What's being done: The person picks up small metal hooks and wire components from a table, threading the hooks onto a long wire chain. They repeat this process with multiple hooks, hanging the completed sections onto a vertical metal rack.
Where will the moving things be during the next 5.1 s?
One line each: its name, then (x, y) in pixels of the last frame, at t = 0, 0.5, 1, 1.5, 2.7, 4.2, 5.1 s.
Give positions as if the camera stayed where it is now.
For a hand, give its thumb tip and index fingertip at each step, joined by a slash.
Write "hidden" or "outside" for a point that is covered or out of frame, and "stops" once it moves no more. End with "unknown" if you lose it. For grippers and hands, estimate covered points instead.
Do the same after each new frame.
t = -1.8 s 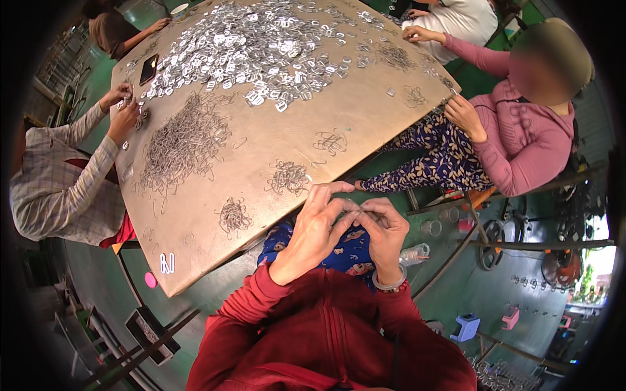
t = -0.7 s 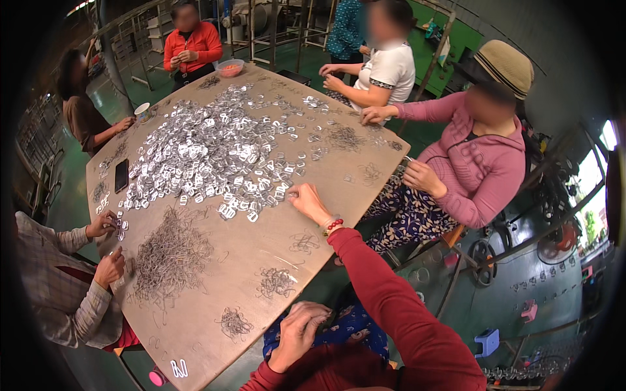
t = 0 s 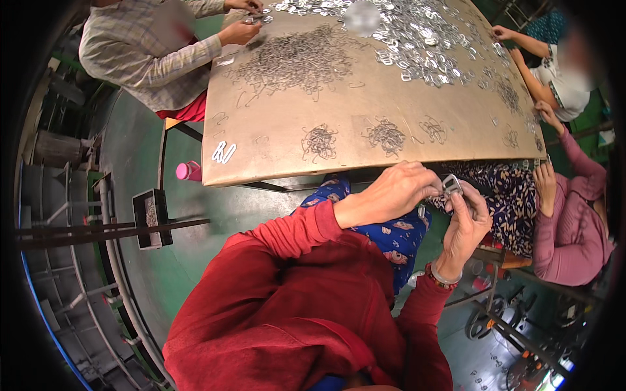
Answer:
chain of metal buckles and wire hooks: (440, 195) (435, 202) (425, 181) (440, 186) (447, 176) (425, 193) (419, 209)
left hand: (433, 194)/(435, 190) (318, 96)/(311, 95) (413, 149)/(414, 145) (432, 189)/(437, 183) (436, 186)/(437, 182) (307, 89)/(307, 84) (361, 143)/(366, 136)
right hand: (453, 195)/(461, 185) (447, 198)/(453, 191) (434, 188)/(442, 180) (434, 192)/(440, 186) (455, 176)/(458, 167) (443, 198)/(451, 190) (436, 216)/(446, 210)

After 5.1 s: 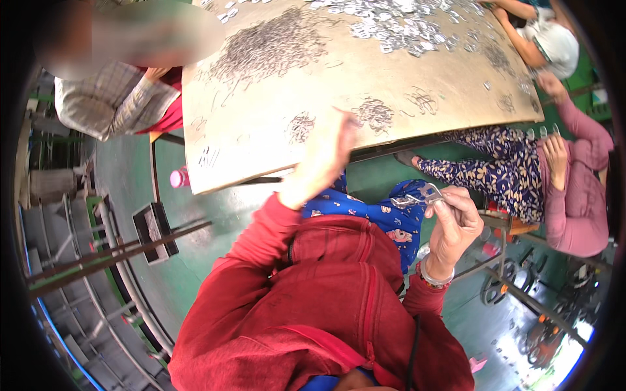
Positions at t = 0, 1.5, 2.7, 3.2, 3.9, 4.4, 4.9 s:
chain of metal buckles and wire hooks: (417, 197) (426, 197) (420, 186) (418, 175) (419, 179) (412, 173) (411, 160)
silver metal buckle: hidden hidden hidden hidden hidden (423, 52) (423, 90)
left hand: (348, 129)/(353, 120) (237, 140)/(233, 138) (228, 99)/(227, 100) (410, 189)/(411, 179) (417, 176)/(419, 168) (406, 175)/(409, 171) (410, 165)/(409, 161)
right hand: (436, 204)/(446, 197) (450, 202)/(459, 192) (440, 193)/(448, 185) (421, 180)/(427, 172) (415, 182)/(421, 176) (425, 68)/(424, 60) (430, 94)/(429, 85)

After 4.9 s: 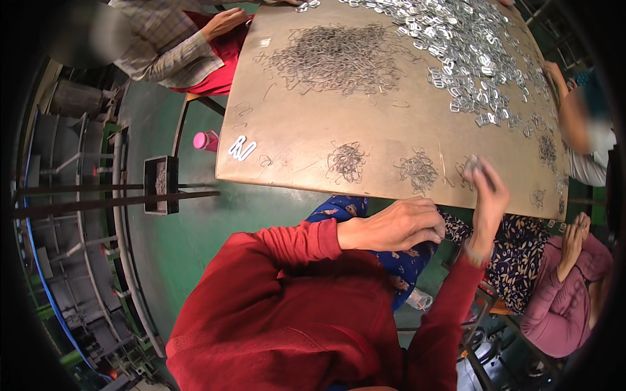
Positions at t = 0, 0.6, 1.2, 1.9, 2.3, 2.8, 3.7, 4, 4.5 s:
chain of metal buckles and wire hooks: (437, 235) (433, 239) (425, 237) (412, 245) (403, 238) (433, 245) (444, 251) (446, 251) (439, 237)
silver metal buckle: (473, 164) (447, 240) hidden hidden hidden hidden hidden hidden hidden
left hand: (434, 239)/(436, 235) (427, 249)/(435, 230) (274, 86)/(269, 84) (417, 135)/(420, 129) (292, 88)/(291, 87) (287, 72)/(290, 71) (432, 259)/(440, 256) (438, 250)/(445, 247) (430, 236)/(435, 232)
right hand: (477, 170)/(479, 159) (448, 247)/(458, 240) (433, 253)/(441, 247) (426, 261)/(436, 258) (423, 250)/(430, 247) (434, 252)/(438, 249) (440, 255)/(447, 253) (442, 248)/(448, 244) (492, 188)/(494, 178)

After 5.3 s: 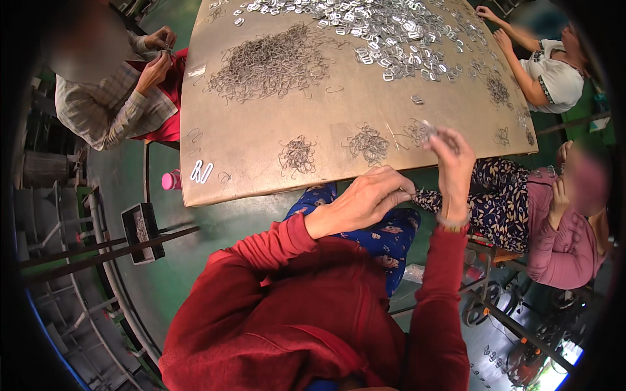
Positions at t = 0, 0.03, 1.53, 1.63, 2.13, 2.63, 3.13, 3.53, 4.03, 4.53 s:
chain of metal buckles and wire hooks: (415, 195) (414, 193) (422, 196) (422, 196) (399, 186) (397, 188) (410, 193) (399, 198) (395, 202) (414, 197)
silver metal buckle: (426, 131) (423, 154) hidden hidden hidden hidden hidden hidden hidden hidden
silver metal buckle: (417, 100) (417, 100) (417, 100) (417, 100) (413, 91) (417, 151) (420, 185) hidden hidden hidden
left hand: (406, 197)/(409, 192) (406, 196)/(408, 191) (415, 196)/(419, 188) (416, 196)/(421, 189) (394, 187)/(397, 185) (395, 185)/(400, 183) (399, 194)/(403, 178) (296, 92)/(301, 89) (290, 80)/(298, 72) (407, 205)/(407, 197)
right hand: (433, 135)/(435, 127) (432, 148)/(434, 139) (420, 200)/(424, 194) (418, 201)/(423, 195) (412, 90)/(415, 94) (426, 157)/(428, 147) (427, 196)/(433, 186) (423, 203)/(428, 194) (425, 204)/(433, 192) (411, 203)/(415, 197)

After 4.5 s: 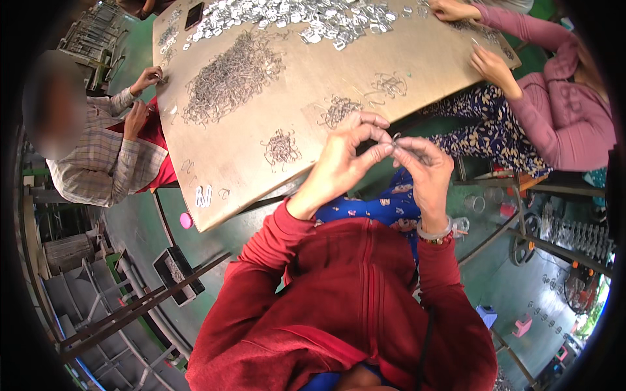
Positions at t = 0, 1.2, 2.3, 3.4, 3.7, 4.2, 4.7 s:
chain of metal buckles and wire hooks: (395, 142) (395, 144) (378, 138) (408, 152) (401, 147) (388, 147) (357, 168)
silver metal buckle: hidden (354, 60) (397, 127) hidden hidden hidden hidden
left hand: (389, 151)/(386, 144) (385, 147)/(383, 143) (274, 72)/(270, 74) (400, 155)/(400, 147) (398, 152)/(396, 143) (381, 153)/(379, 149) (386, 188)/(388, 180)
right hand: (396, 150)/(398, 142) (360, 61)/(357, 50) (405, 132)/(406, 123) (409, 155)/(412, 147) (405, 152)/(406, 146) (317, 50)/(312, 48) (296, 99)/(294, 97)

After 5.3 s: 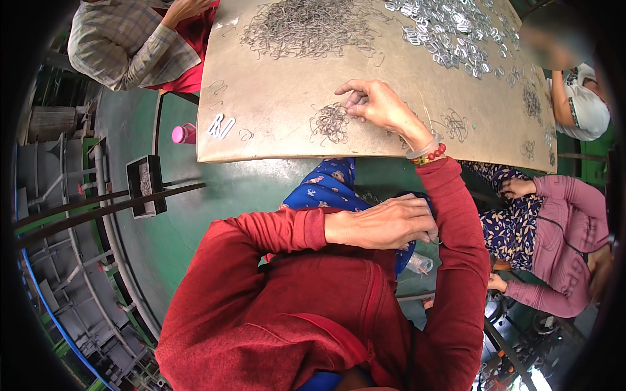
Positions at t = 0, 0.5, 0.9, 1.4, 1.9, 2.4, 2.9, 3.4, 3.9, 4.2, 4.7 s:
chain of metal buckles and wire hooks: (401, 207) (413, 203) (426, 221) (429, 223) (435, 206) (441, 185) (421, 196) (433, 187) (448, 180) (453, 181) (432, 170)
silver metal buckle: hidden hidden (445, 57) (466, 108) (460, 128) (451, 156) (435, 193) hidden hidden hidden hidden
left hand: (419, 238)/(425, 236) (416, 238)/(428, 238) (422, 223)/(432, 221) (423, 213)/(429, 214) (425, 180)/(423, 176) (427, 187)/(426, 181) (414, 178)/(422, 156) (372, 53)/(366, 48) (453, 120)/(444, 118) (458, 182)/(450, 171) (434, 157)/(433, 155)
right hand: (349, 110)/(339, 95) (409, 68)/(408, 55) (449, 65)/(446, 50) (460, 108)/(459, 93) (456, 206)/(461, 196) (459, 202)/(463, 193) (440, 200)/(447, 195) (427, 191)/(434, 183) (440, 189)/(446, 180) (446, 190)/(453, 182) (467, 174)/(466, 171)

